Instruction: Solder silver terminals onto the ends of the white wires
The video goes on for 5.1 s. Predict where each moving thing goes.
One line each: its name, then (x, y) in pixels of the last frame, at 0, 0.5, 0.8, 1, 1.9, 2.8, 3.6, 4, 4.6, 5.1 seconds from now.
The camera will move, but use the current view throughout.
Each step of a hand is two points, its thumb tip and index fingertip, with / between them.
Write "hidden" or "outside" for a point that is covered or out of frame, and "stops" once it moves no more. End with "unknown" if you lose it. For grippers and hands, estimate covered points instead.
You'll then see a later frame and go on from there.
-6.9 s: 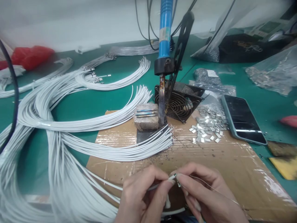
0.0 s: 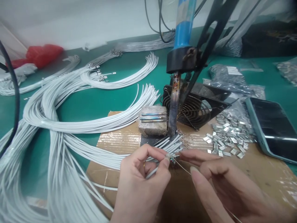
white wire: (152, 173) (150, 159) (151, 154) (151, 152) (150, 152) stops
small silver terminal: (174, 159) (171, 145) (171, 141) (171, 140) stops
left hand: (174, 159)/(169, 168) (169, 149)/(163, 153) (168, 140)/(164, 145) (168, 139)/(165, 145) (169, 139)/(163, 144) (168, 140)/(163, 145) stops

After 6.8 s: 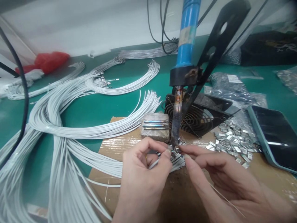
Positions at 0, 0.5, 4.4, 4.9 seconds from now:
left hand: (171, 150)/(168, 156) (172, 155)/(168, 160) (194, 214)/outside (190, 200)/(175, 208)

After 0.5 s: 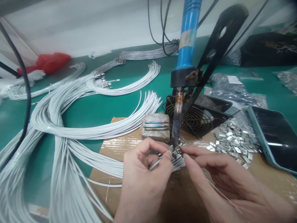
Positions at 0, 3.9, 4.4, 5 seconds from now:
thin silver solder wire: (217, 190) hidden hidden (240, 222)
white wire: (155, 165) hidden hidden outside
white wire: hidden outside outside (163, 208)
left hand: (172, 155)/(169, 160) (194, 214)/outside (191, 200)/(176, 208) (194, 206)/(182, 208)

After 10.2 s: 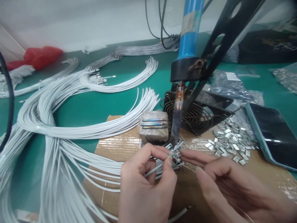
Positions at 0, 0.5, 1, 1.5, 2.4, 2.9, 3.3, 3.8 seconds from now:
white wire: (152, 172) (152, 164) (151, 160) stops
small silver terminal: (177, 155) (176, 150) stops
left hand: (169, 161)/(169, 167) (170, 155)/(168, 160) (171, 150)/(169, 154) (171, 150)/(168, 155) stops

